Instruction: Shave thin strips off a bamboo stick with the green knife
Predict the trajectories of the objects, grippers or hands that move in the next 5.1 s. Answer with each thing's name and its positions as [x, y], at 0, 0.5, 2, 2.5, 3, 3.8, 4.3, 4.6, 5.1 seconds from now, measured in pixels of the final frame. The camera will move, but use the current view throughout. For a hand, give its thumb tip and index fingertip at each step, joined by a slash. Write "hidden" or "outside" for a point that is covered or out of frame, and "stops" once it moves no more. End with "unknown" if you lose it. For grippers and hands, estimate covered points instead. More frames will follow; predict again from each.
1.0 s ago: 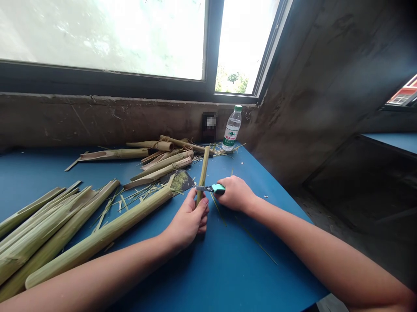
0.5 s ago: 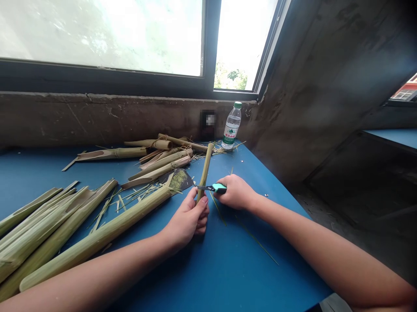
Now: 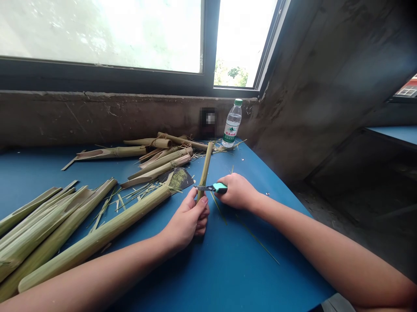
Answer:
green and black utility knife: [217, 187] [216, 184] [216, 184] [220, 179] [217, 186] stops
right hand: [219, 191]/[223, 195] [225, 182]/[226, 182] [222, 186]/[225, 186] [224, 180]/[228, 181] [221, 189]/[225, 192] [220, 186]/[224, 189] [220, 188]/[223, 191] [221, 190]/[225, 193] [223, 187]/[227, 190]

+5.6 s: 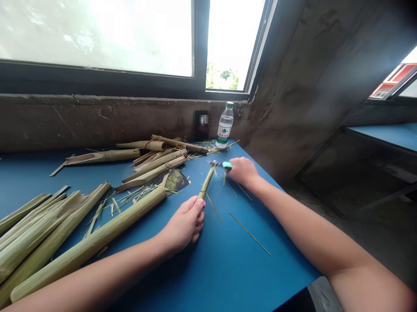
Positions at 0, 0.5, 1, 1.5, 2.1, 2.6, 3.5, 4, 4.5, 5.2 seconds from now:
thin bamboo stick: [205, 188] [200, 182] [201, 178] [201, 180] [203, 180] [211, 192] [197, 180] [200, 181] [208, 186] [208, 183]
green and black utility knife: [225, 165] [236, 160] [213, 185] [213, 187] [214, 184] [235, 160] [217, 181] [214, 182] [247, 153] [230, 167]
left hand: [208, 200]/[205, 210] [206, 195]/[202, 204] [204, 193]/[203, 201] [201, 192]/[201, 202] [202, 194]/[203, 203] [208, 201]/[207, 213] [200, 192]/[205, 198] [205, 195]/[200, 207] [209, 200]/[207, 212] [211, 197]/[205, 208]
right hand: [229, 169]/[232, 171] [233, 163]/[237, 168] [217, 187]/[220, 188] [216, 189]/[219, 189] [220, 185]/[223, 185] [237, 165]/[239, 166] [218, 184]/[222, 185] [219, 185]/[222, 185] [247, 159]/[249, 163] [232, 168]/[235, 170]

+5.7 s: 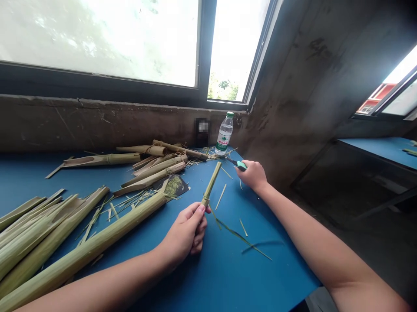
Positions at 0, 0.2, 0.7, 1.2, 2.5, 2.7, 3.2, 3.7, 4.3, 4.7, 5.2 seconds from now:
thin bamboo stick: [208, 191] [201, 187] [204, 188] [212, 196] [207, 191] [203, 192] [204, 196] [200, 193] [207, 196] [202, 194] [203, 194]
green and black utility knife: [239, 165] [229, 174] [215, 191] [247, 164] [239, 165] [228, 176] [216, 182] [214, 195] [231, 168] [234, 169] [216, 190]
left hand: [208, 204]/[209, 212] [202, 201]/[206, 207] [203, 202]/[204, 212] [211, 209]/[209, 225] [207, 203]/[208, 214] [204, 202]/[207, 211] [201, 205]/[201, 220] [201, 203]/[200, 218] [206, 205]/[202, 222] [203, 201]/[201, 217] [202, 202]/[201, 218]
right hand: [238, 169]/[242, 174] [228, 176]/[233, 180] [219, 192]/[222, 192] [247, 168]/[249, 172] [240, 169]/[244, 173] [228, 178]/[231, 181] [219, 184]/[222, 186] [216, 200]/[220, 201] [234, 174]/[237, 175] [233, 173]/[237, 176] [220, 191]/[223, 191]

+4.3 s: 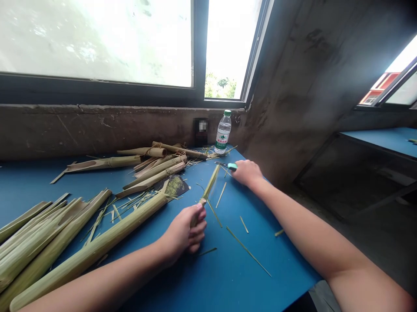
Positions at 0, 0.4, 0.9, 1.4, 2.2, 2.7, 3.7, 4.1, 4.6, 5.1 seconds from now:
green and black utility knife: [230, 166] [234, 167] [216, 188] [239, 162] [237, 164] [219, 185] [223, 178] [217, 186] [243, 161] [233, 167]
left hand: [205, 204]/[202, 220] [202, 200]/[201, 216] [202, 200]/[201, 216] [204, 200]/[203, 215] [215, 209]/[206, 221] [206, 202]/[207, 210] [208, 202]/[206, 210] [210, 202]/[205, 212] [214, 210]/[210, 223] [206, 201]/[207, 210]
right hand: [234, 172]/[237, 173] [232, 171]/[236, 174] [220, 189]/[223, 190] [239, 166]/[243, 170] [240, 169]/[243, 170] [221, 188]/[224, 187] [224, 181]/[226, 181] [223, 184]/[225, 184] [241, 165]/[245, 168] [232, 170]/[237, 173]

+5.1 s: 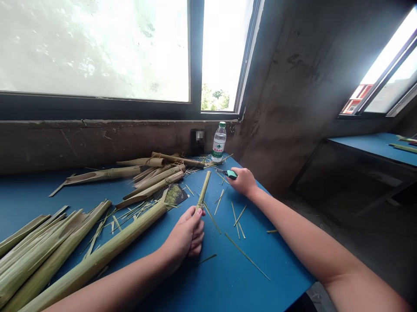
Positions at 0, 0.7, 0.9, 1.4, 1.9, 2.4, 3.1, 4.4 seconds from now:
thin bamboo stick: [201, 199] [216, 208] [204, 202] [206, 199] [206, 202] [205, 198] [205, 200] [200, 199]
green and black utility knife: [229, 173] [237, 170] [237, 168] [220, 186] [238, 170] [215, 194] [237, 169] [219, 188]
left hand: [205, 207]/[206, 215] [214, 215]/[209, 228] [203, 206]/[206, 219] [209, 207]/[204, 221] [214, 214]/[207, 223] [206, 209]/[207, 217] [207, 209]/[207, 219] [202, 206]/[204, 216]
right hand: [229, 176]/[234, 179] [238, 174]/[241, 176] [238, 172]/[242, 176] [223, 188]/[226, 188] [239, 173]/[242, 176] [218, 195]/[222, 194] [238, 174]/[241, 177] [220, 191]/[223, 192]

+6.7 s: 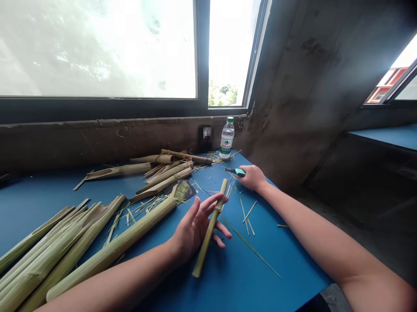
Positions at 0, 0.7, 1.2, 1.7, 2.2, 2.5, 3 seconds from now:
thin bamboo stick: [211, 227] [200, 213] [203, 221] [201, 217] [204, 219] [205, 219] [202, 217]
green and black utility knife: [238, 172] [229, 180] [221, 192] [223, 183] [244, 167] [242, 168] [219, 193]
left hand: [205, 199]/[224, 195] [203, 196]/[209, 201] [210, 201]/[210, 214] [207, 198]/[208, 211] [212, 199]/[212, 216] [209, 199]/[218, 211] [208, 198]/[208, 212]
right hand: [238, 175]/[240, 177] [229, 182]/[233, 185] [224, 190]/[226, 191] [229, 181]/[231, 181] [245, 171]/[248, 175] [242, 172]/[245, 175] [221, 195]/[224, 195]

